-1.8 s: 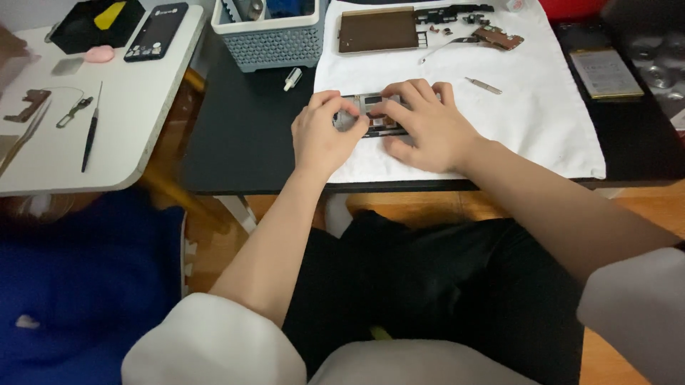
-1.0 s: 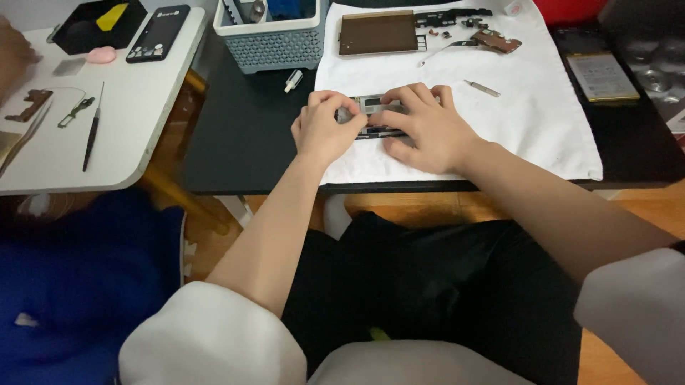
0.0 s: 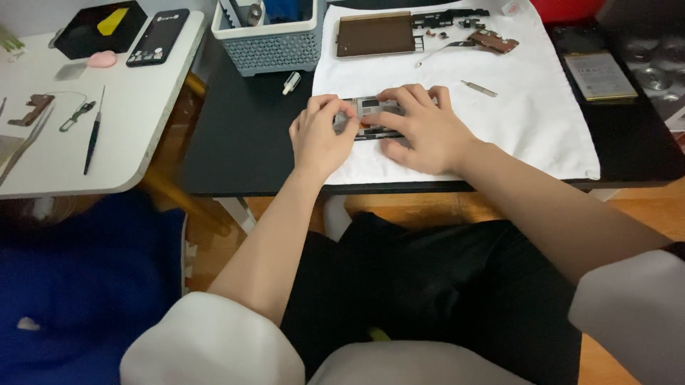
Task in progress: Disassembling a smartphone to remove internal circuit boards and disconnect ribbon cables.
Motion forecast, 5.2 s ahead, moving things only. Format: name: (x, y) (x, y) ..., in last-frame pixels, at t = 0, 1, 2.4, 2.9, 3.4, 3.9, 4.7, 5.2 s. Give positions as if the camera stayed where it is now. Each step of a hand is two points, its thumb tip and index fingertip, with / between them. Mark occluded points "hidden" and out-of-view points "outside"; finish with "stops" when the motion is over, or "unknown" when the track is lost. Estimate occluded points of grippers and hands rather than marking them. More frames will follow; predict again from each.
pink and white toothbrush: hidden hidden (89, 67) (78, 51) (80, 51) (79, 43) (320, 84) (409, 109)
left hand: (355, 122)/(354, 120) (366, 117)/(353, 121) (243, 100)/(236, 87) (127, 101)/(116, 91) (127, 97)/(116, 93) (133, 97)/(117, 89) (340, 106)/(344, 112) (344, 132)/(304, 76)
right hand: (386, 145)/(371, 126) (386, 145)/(383, 130) (429, 107)/(414, 119) (420, 111)/(411, 118) (422, 113)/(411, 120) (423, 114)/(412, 120) (376, 80)/(373, 57) (429, 112)/(416, 103)

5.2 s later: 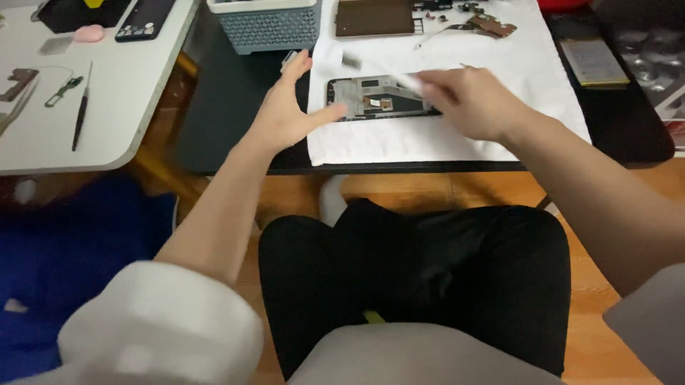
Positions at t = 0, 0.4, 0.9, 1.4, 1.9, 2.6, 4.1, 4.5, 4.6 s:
pink and white toothbrush: (409, 82) (383, 86) (402, 53) (421, 52) (419, 79) (409, 80) (364, 100) (361, 96) (356, 108)
left hand: (342, 108)/(302, 51) (348, 120)/(299, 51) (346, 118)/(308, 54) (347, 118)/(314, 59) (351, 117)/(316, 57) (355, 123)/(317, 62) (358, 124)/(321, 64) (357, 123)/(315, 64) (357, 123)/(315, 65)
right hand: (428, 89)/(414, 82) (397, 87)/(387, 78) (434, 72)/(421, 49) (404, 54)/(413, 57) (402, 76)/(405, 79) (394, 84)/(393, 79) (355, 112)/(372, 67) (366, 123)/(357, 102) (367, 128)/(354, 104)

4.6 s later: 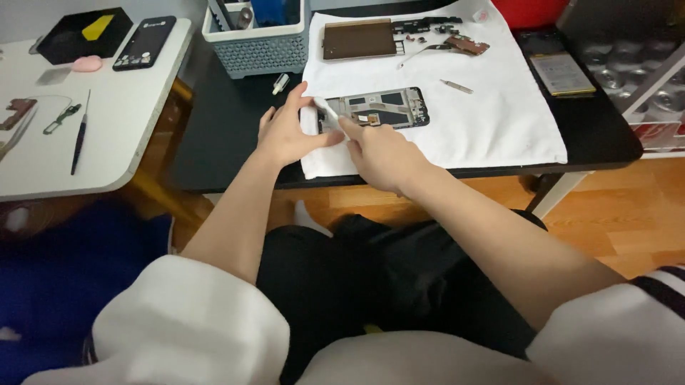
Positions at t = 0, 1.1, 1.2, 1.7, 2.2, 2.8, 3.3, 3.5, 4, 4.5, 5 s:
pink and white toothbrush: (342, 124) (342, 120) (344, 122) (349, 121) (362, 115) (363, 117) (351, 126) (351, 128) (352, 121) (348, 127) (353, 128)
right hand: (355, 142)/(342, 121) (348, 130)/(344, 129) (350, 132)/(343, 125) (363, 131)/(354, 125) (376, 129)/(369, 121) (381, 125)/(374, 114) (360, 139)/(350, 125) (361, 139)/(347, 124) (361, 129)/(349, 116) (362, 132)/(347, 122) (366, 135)/(355, 125)

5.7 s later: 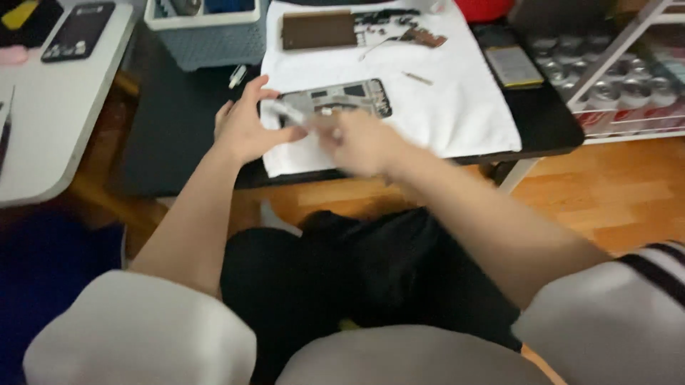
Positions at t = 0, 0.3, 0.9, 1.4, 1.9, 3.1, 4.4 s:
pink and white toothbrush: (304, 123) (313, 126) (320, 123) (323, 127) (328, 133) (321, 134) (348, 132)
right hand: (319, 139)/(311, 139) (336, 140)/(322, 128) (333, 144)/(318, 128) (340, 139)/(324, 124) (339, 148)/(325, 131) (332, 146)/(318, 133) (357, 138)/(341, 126)

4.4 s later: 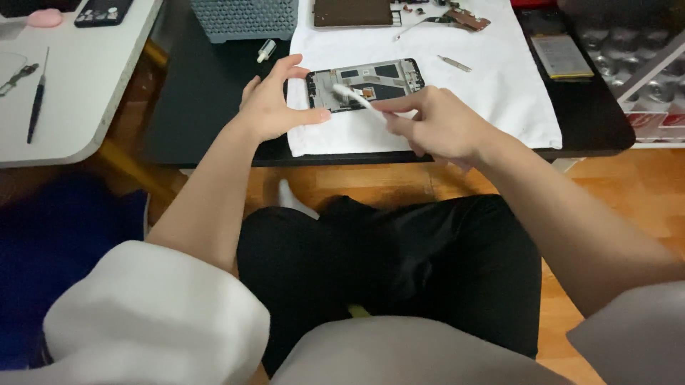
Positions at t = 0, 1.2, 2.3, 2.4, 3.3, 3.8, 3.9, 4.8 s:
pink and white toothbrush: (379, 113) (341, 95) (345, 105) (351, 117) (376, 116) (374, 110) (357, 115) (398, 94)
left hand: (324, 114)/(301, 59) (328, 112)/(303, 58) (325, 113)/(301, 58) (324, 113)/(301, 60) (325, 115)/(302, 60) (326, 115)/(303, 60) (324, 116)/(302, 61) (343, 110)/(318, 58)
right hand: (388, 120)/(372, 106) (353, 106)/(340, 90) (361, 123)/(343, 104) (366, 132)/(347, 112) (392, 132)/(374, 115) (388, 124)/(369, 103) (373, 132)/(349, 110) (402, 101)/(393, 83)

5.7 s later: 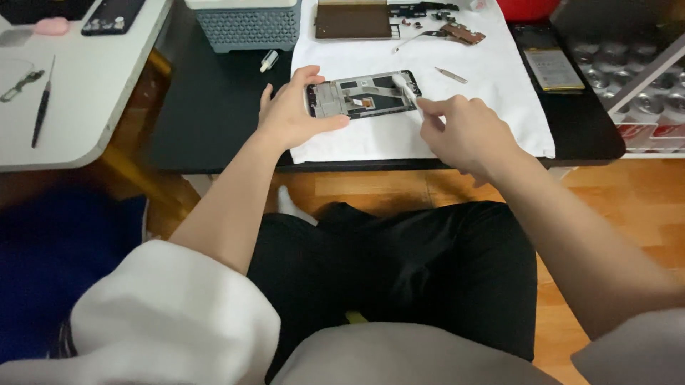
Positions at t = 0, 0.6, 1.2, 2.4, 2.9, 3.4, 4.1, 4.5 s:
pink and white toothbrush: (420, 110) (388, 108) (366, 115) (368, 127) (395, 121) (423, 127) (379, 142) (372, 130)
right hand: (431, 120)/(420, 107) (397, 125)/(385, 103) (377, 132)/(362, 109) (382, 141)/(369, 119) (402, 137)/(391, 118) (432, 142)/(424, 120) (392, 161)/(381, 133) (386, 144)/(370, 122)

